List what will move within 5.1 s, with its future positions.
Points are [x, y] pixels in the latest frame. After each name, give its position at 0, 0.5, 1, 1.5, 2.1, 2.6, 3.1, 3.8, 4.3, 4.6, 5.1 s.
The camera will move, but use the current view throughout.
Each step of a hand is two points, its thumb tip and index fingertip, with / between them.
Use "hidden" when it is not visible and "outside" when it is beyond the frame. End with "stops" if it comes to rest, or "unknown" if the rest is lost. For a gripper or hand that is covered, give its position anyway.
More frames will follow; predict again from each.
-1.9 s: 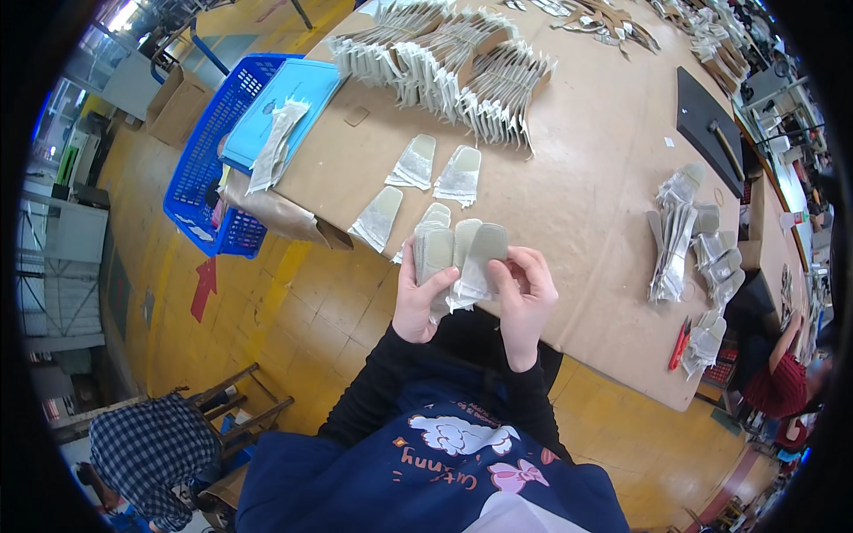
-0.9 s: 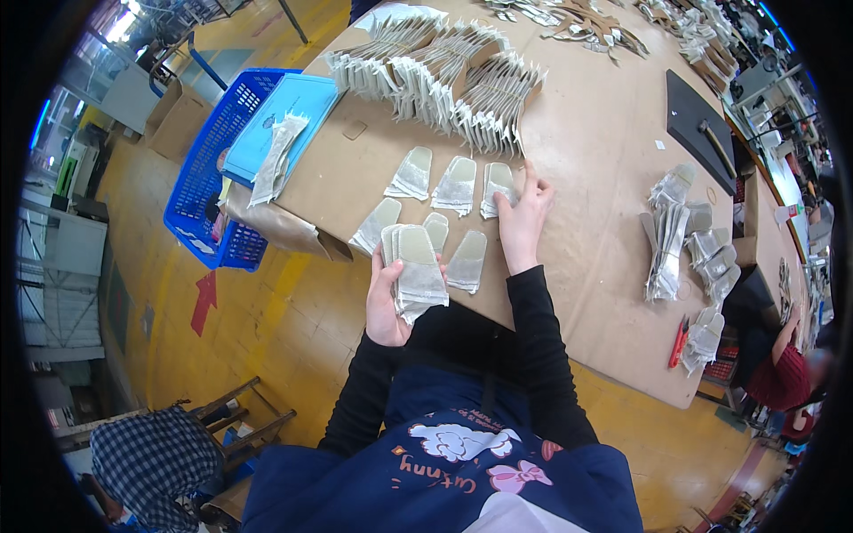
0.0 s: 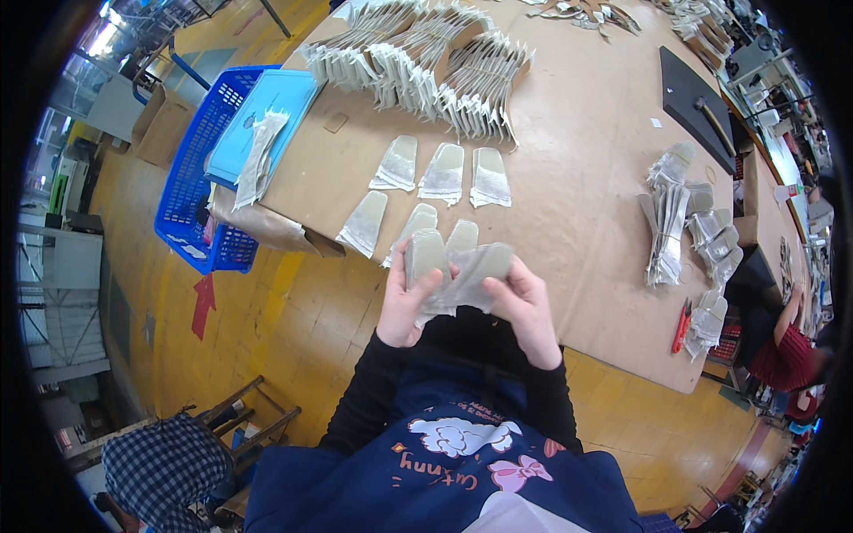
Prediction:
stack of short silver pieces: [425, 269] [396, 265] [441, 279] [457, 282] [436, 280] [457, 282] [491, 284] [495, 288] [498, 288] [509, 291] [509, 293]
stack of short silver pieces: [477, 277] [516, 267] [504, 263] stops
stack of short silver pieces: hidden hidden hidden [488, 280] [543, 204] [543, 177] stops
stack of short silver pieces: hidden hidden hidden hidden hidden hidden [560, 270] [587, 271] [543, 266] [550, 267] [550, 267]
left hand: [437, 271]/[425, 237] [362, 248]/[377, 225] [442, 270]/[429, 234] [457, 273]/[443, 238] [405, 254]/[411, 229] [430, 259]/[424, 229] [458, 264]/[464, 231] [462, 268]/[459, 237] [452, 264]/[457, 233] [471, 270]/[471, 242] [484, 275]/[486, 245]
right hand: [487, 278]/[482, 262] [519, 270]/[531, 241] [478, 286]/[492, 248] [492, 276]/[488, 256] [543, 207]/[555, 187] [562, 167]/[576, 151] [570, 264]/[572, 244] [584, 276]/[597, 260] [549, 268]/[571, 237] [504, 298]/[510, 266] [496, 299]/[502, 274]

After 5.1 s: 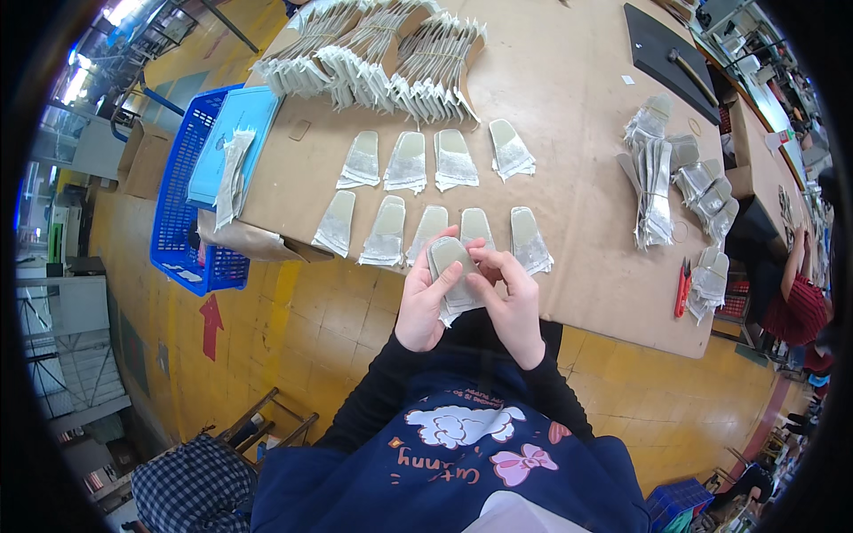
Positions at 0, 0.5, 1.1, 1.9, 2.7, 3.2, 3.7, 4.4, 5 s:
stack of short silver pieces: [454, 276] [450, 276] [349, 209] [324, 144] hidden hidden [319, 154] stops
bundle of long silver pieces: [653, 195] [653, 195] [653, 195] [653, 195] [578, 279] [536, 303] [527, 288] [593, 295] [544, 285]
left hand: [454, 259]/[456, 228] [441, 257]/[440, 227] [340, 188]/[336, 173] [331, 134]/[322, 115] [530, 283]/[545, 286] [536, 322]/[545, 295] [529, 315]/[545, 284] [600, 314]/[608, 291] [552, 302]/[561, 276]
right hand: [473, 282]/[475, 255] [456, 301]/[466, 257] [516, 284]/[535, 244] [637, 292]/[649, 276] [592, 320]/[620, 276] [564, 329]/[572, 309] [621, 357]/[609, 354] [671, 310]/[677, 307] [573, 310]/[598, 289]

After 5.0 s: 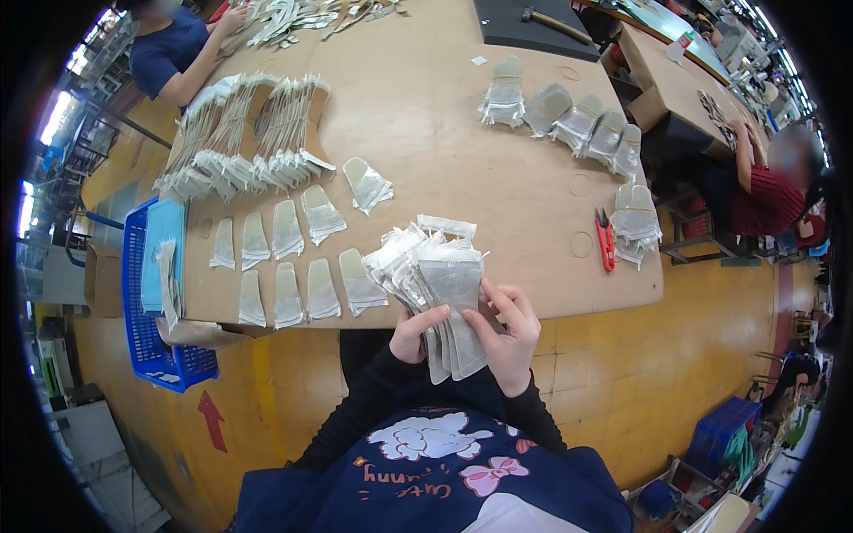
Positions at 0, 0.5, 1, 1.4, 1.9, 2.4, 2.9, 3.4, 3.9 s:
bundle of long silver pieces: [437, 296] [426, 303] [426, 304] [416, 304] [413, 309] [427, 308] [545, 260] [514, 254] [514, 254]
long silver piece: hidden [462, 312] [454, 311] [482, 304] [465, 262] stops
long silver piece: hidden hidden hidden hidden hidden [523, 301] [632, 297] [610, 265] [601, 251]
long silver and brown pieces: hidden hidden hidden hidden hidden hidden [168, 283] [168, 283] [169, 261]
left hand: [443, 311]/[453, 282] [431, 319]/[442, 288] [432, 321]/[444, 294] [425, 317]/[434, 287] [414, 321]/[420, 291] [429, 319]/[436, 290] [553, 264]/[517, 224] [235, 227]/[216, 215] [176, 267]/[164, 268]
right hand: [466, 311]/[482, 282] [464, 318]/[472, 312] [466, 320]/[477, 313] [490, 306]/[499, 302] [464, 316]/[470, 293] [533, 291]/[539, 277] [649, 295]/[650, 284] [624, 274]/[612, 251] [605, 257]/[605, 232]

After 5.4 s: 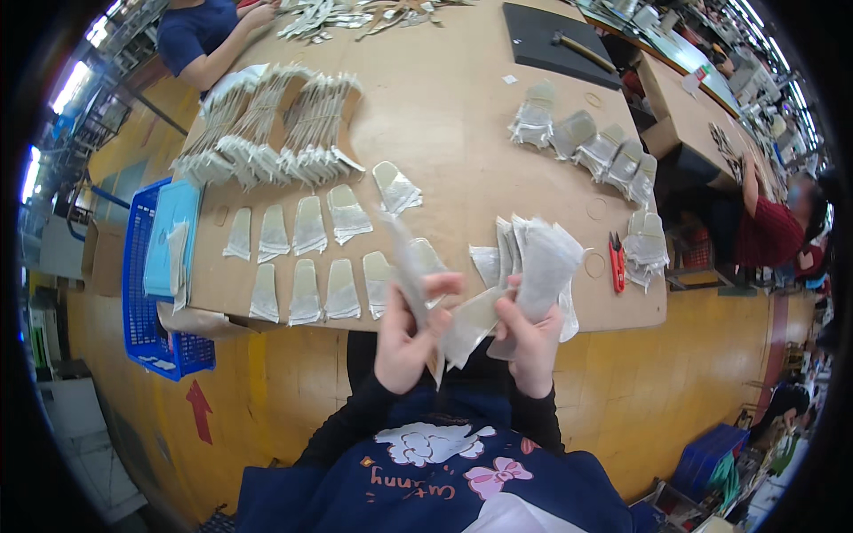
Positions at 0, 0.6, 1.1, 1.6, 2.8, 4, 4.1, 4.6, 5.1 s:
long silver piece: [537, 282] [596, 317] [560, 305] [565, 325] [573, 311] [539, 321] [499, 309] [485, 295] [511, 293]
long silver and brown pieces: [413, 293] [423, 297] [423, 300] [417, 310] [431, 290] [471, 289] [475, 288] [477, 297] [505, 294]
left hand: [449, 310]/[431, 287] [474, 309]/[454, 261] [478, 315]/[471, 278] [480, 321]/[471, 298] [477, 322]/[462, 295] [461, 294]/[470, 288] [473, 301]/[477, 291] [477, 311]/[477, 284] [480, 316]/[488, 290]
right hand: [501, 300]/[510, 277] [589, 317]/[593, 297] [529, 311]/[552, 287] [521, 317]/[552, 302] [554, 306]/[546, 295] [550, 306]/[527, 285] [501, 310]/[498, 282] [493, 305]/[501, 270] [495, 311]/[494, 299]

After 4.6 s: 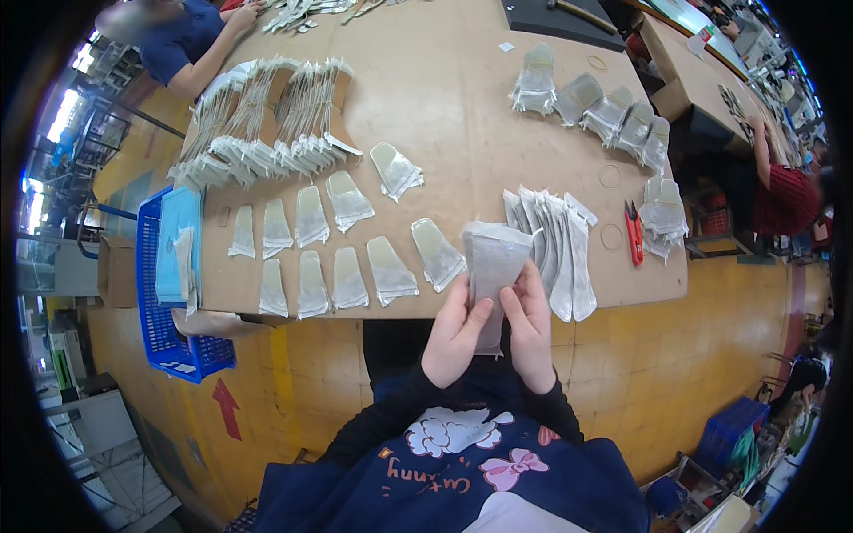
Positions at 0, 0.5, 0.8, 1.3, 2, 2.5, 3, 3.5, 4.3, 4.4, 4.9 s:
long silver piece: [494, 280] [522, 276] [519, 268] [559, 224] [367, 123] [395, 132] [402, 136] [398, 138] [430, 136] [442, 134] [457, 134]
long silver and brown pieces: [485, 282] [518, 277] [514, 270] [559, 224] [367, 123] [395, 132] [402, 136] [398, 138] [430, 136] [442, 134] [457, 134]
banded bundle of brown and white pieces: [316, 115] [316, 115] [316, 115] [316, 115] [316, 115] [325, 114] [320, 105] [324, 105] [325, 110] [330, 112] [347, 116]
left hand: [487, 298]/[486, 269] [490, 302]/[498, 274] [483, 299]/[494, 286] [256, 101]/[264, 87] [285, 110]/[280, 102] [312, 117]/[309, 120] [331, 106]/[321, 99] [329, 110]/[321, 103] [357, 111]/[347, 105] [360, 113]/[352, 106] [380, 114]/[371, 108]
right hand: [504, 290]/[511, 252] [507, 296]/[505, 283] [493, 291]/[494, 278] [558, 229]/[550, 223] [362, 111]/[356, 114] [393, 125]/[387, 130] [403, 129]/[397, 134] [398, 132]/[393, 136] [431, 130]/[426, 135] [441, 129]/[435, 132] [458, 127]/[449, 129]

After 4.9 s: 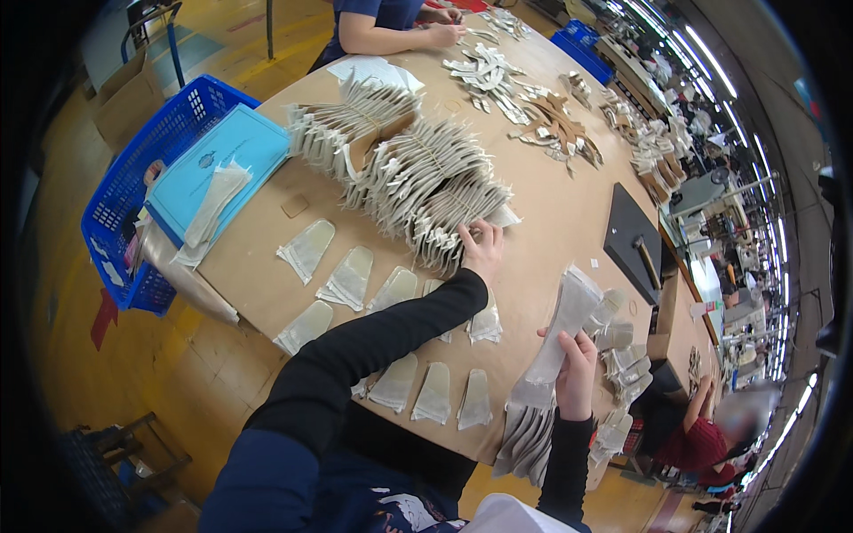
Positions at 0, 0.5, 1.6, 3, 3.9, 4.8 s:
long silver piece: [560, 336] [552, 337] [484, 273] [469, 236] hidden hidden
long silver and brown pieces: [560, 336] [552, 337] [484, 273] [469, 236] hidden hidden
banded bundle of brown and white pieces: [460, 220] [458, 211] [462, 215] [462, 215] [466, 215] [540, 265]
left hand: [485, 244]/[482, 233] [480, 232]/[478, 215] [458, 222]/[504, 220] [455, 226]/[508, 224] [467, 225]/[470, 219] [451, 357]/[482, 329]
right hand: [565, 333]/[555, 326] [558, 336]/[546, 330] [488, 238]/[494, 228] [500, 221]/[516, 227] [479, 239]/[480, 241] outside

